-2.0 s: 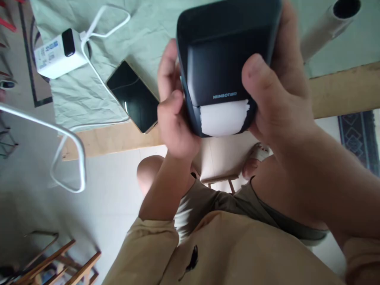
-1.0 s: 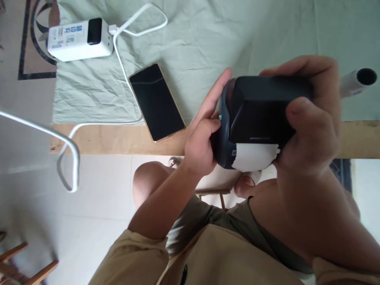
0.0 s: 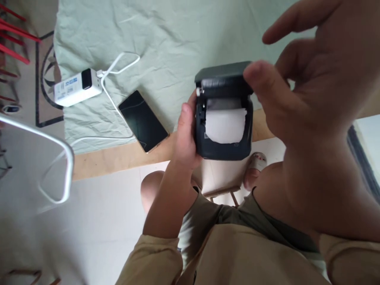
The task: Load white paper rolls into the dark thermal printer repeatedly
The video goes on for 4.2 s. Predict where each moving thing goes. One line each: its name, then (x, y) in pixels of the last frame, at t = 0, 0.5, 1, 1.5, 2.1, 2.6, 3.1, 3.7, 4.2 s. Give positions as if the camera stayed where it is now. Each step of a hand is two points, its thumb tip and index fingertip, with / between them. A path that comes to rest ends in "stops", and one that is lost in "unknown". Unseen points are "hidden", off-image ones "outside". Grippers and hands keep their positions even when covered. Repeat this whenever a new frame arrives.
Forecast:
dark thermal printer: (224, 115) (229, 111) (223, 106) (220, 108) (217, 104) (224, 110) (223, 104) (220, 104) (222, 113)
white paper roll with narrow core: (224, 117) (225, 113) (293, 63) outside (326, 53) stops
white paper roll with wide black core: (291, 67) (291, 67) (291, 67) (291, 67) (281, 66) (260, 76) (225, 113) (222, 112) (229, 134)
left hand: (190, 97)/(211, 84) (210, 107)/(209, 86) (200, 103)/(205, 86) (198, 108)/(202, 86) (193, 102)/(203, 83) (203, 105)/(206, 87) (203, 105)/(207, 88) (224, 134)/(196, 84) (224, 138)/(196, 85)
right hand: (250, 71)/(260, 49) (231, 116)/(232, 113) (287, 72)/(297, 13) (346, 50)/(375, 4) (265, 85)/(278, 50) (259, 100)/(270, 51) (235, 120)/(232, 121) (263, 94)/(252, 48) (241, 103)/(233, 64)

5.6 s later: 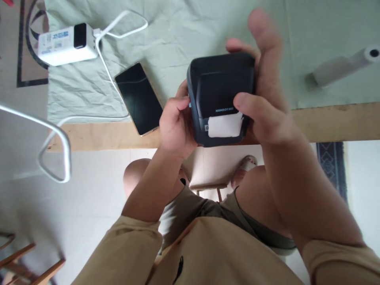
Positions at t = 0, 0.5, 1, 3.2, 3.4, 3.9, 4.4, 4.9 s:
dark thermal printer: (221, 99) (215, 96) (216, 97) (217, 86) (219, 86) (220, 85) (222, 106) (222, 100)
white paper roll with narrow core: (346, 67) (346, 67) (346, 67) (346, 67) (346, 68) outside (247, 82) (233, 92)
white paper roll with wide black core: (225, 125) (216, 121) (218, 114) (273, 79) stops
left hand: (190, 96)/(199, 91) (183, 94)/(196, 94) (180, 82)/(207, 90) (197, 85)/(198, 66) (198, 84)/(202, 65) (201, 84)/(204, 65) (210, 91)/(211, 70) (200, 89)/(206, 69)

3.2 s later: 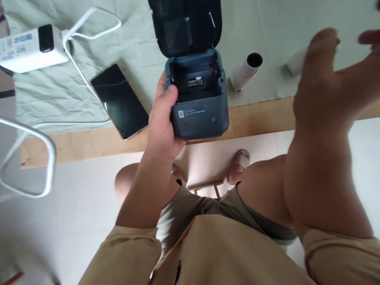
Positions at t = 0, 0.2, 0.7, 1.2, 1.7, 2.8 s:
dark thermal printer: (195, 83) (196, 83) (196, 81) (201, 102) (199, 96) (206, 90)
white paper roll with narrow core: (297, 63) (309, 57) (352, 28) (217, 75) (203, 86) (207, 91)
left hand: (172, 83)/(174, 64) (172, 81)/(176, 63) (175, 81)/(178, 62) (186, 88)/(185, 67) (174, 86)/(179, 66) (193, 103)/(188, 67)

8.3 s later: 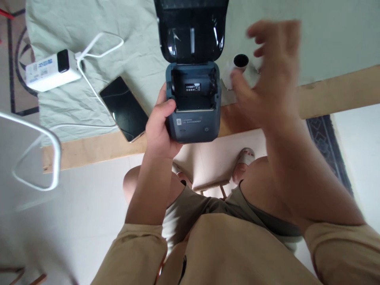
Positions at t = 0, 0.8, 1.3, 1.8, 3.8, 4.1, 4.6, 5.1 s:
dark thermal printer: (193, 89) (193, 93) (188, 87) (192, 92) (186, 94) (199, 92) (204, 96) (182, 85)
white paper roll with wide black core: (236, 70) (208, 56) (188, 97) (195, 101) (189, 105) (200, 97) (205, 101) hidden
left hand: (167, 94)/(181, 80) (177, 99)/(178, 81) (168, 94)/(175, 80) (191, 115)/(177, 82) (156, 89)/(179, 93) (176, 95)/(188, 86) (183, 97)/(195, 86) (154, 91)/(171, 86)
right hand: (244, 78)/(249, 35) (221, 79)/(212, 37) (198, 105)/(196, 107) (237, 44)/(234, 7) (195, 77)/(216, 14) (236, 38)/(231, 50) (212, 110)/(201, 79) unknown

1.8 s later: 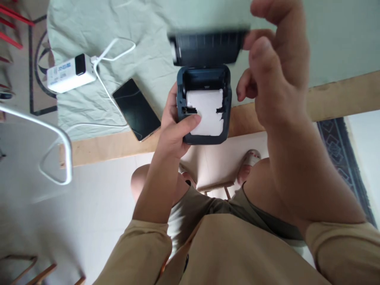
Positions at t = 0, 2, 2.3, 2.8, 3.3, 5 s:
dark thermal printer: (204, 93) (197, 96) (209, 94) (214, 98) (193, 87) (205, 94)
white paper roll with wide black core: (205, 103) (198, 106) (210, 98) (215, 102) hidden hidden
left hand: (201, 116)/(188, 84) (167, 90)/(189, 94) (187, 97)/(199, 88) (194, 98)/(205, 87) (166, 93)/(182, 88) (185, 96)/(188, 82)
right hand: (251, 48)/(248, 12) (208, 80)/(230, 19) (250, 42)/(244, 53) (222, 111)/(212, 81) unknown

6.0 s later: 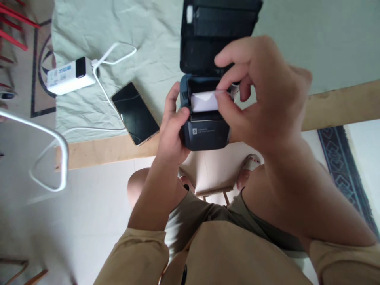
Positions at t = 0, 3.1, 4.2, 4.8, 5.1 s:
dark thermal printer: (206, 101) (190, 111) (203, 102) stops
white paper roll with narrow core: (205, 101) (188, 139) hidden (290, 59) (290, 59)
right hand: (224, 96)/(215, 72) (201, 122)/(196, 41) unknown

